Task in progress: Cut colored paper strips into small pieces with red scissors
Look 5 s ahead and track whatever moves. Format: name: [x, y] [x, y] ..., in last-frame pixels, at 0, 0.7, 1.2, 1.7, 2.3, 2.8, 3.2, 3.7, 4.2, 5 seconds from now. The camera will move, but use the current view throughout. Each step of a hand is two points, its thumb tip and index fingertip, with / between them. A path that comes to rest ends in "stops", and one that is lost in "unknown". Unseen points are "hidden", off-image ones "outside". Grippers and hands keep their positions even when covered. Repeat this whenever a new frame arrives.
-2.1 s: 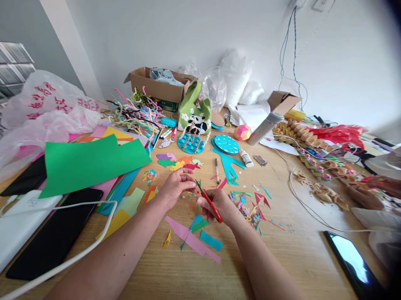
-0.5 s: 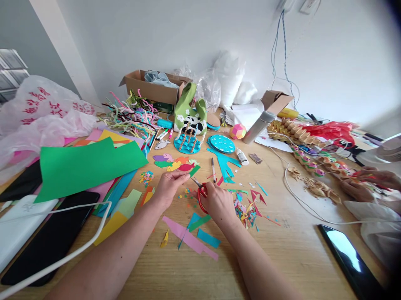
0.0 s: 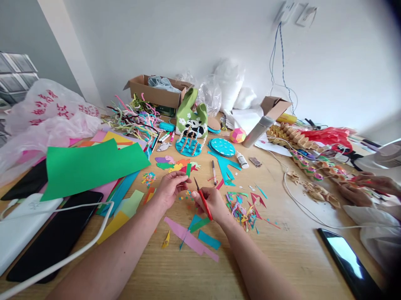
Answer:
small green paper strip: [189, 170] [191, 171] [193, 176] [189, 178] stops
left hand: [190, 177]/[187, 176] [191, 179]/[188, 178] [197, 185]/[192, 184] [195, 184]/[190, 186] stops

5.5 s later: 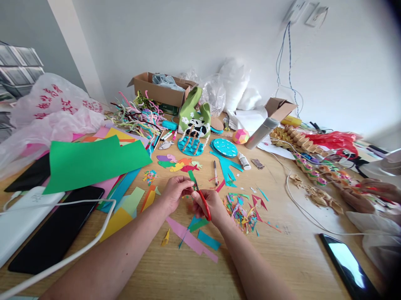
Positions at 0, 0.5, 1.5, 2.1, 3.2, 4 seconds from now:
small green paper strip: [192, 177] [192, 178] [195, 177] [198, 180] [199, 182] [198, 187]

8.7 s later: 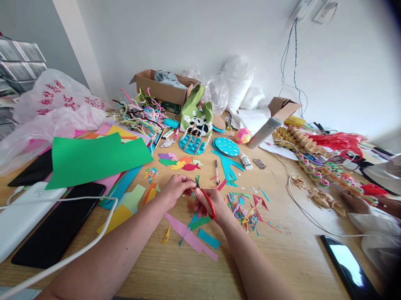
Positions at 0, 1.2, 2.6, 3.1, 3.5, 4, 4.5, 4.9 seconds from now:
left hand: [198, 185]/[195, 189] [198, 184]/[195, 186] [197, 182]/[195, 186] [196, 183]/[195, 182] [196, 183]/[196, 185] [192, 187]/[191, 189] [191, 185]/[195, 173] [197, 183]/[196, 187]
right hand: [192, 190]/[196, 206] [190, 192]/[197, 206] [190, 193]/[198, 207] [190, 195]/[198, 208] [190, 195]/[198, 207] [196, 186]/[202, 199] [197, 186]/[201, 199] [192, 193]/[199, 203]

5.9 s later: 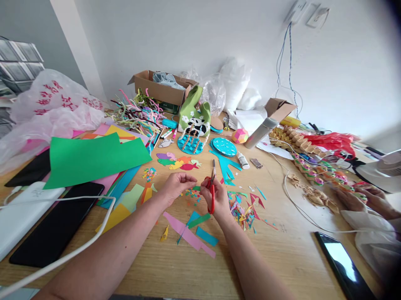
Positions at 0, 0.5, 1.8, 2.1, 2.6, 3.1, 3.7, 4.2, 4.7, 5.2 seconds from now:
red scissors: [212, 189] [214, 188] [202, 197] stops
small green paper strip: [197, 188] [195, 178] stops
right hand: [201, 187]/[203, 187] [203, 181]/[205, 189] [190, 188]/[193, 202] [191, 187]/[193, 201] [190, 189]/[194, 201] [189, 190]/[194, 202] stops

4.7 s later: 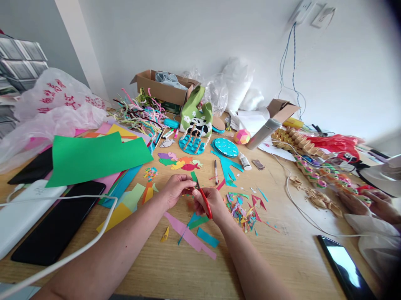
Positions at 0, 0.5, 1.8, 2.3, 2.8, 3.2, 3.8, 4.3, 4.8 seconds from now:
small green paper strip: [194, 177] [195, 177] [197, 177] [197, 178] [199, 179] [199, 180] [199, 180] stops

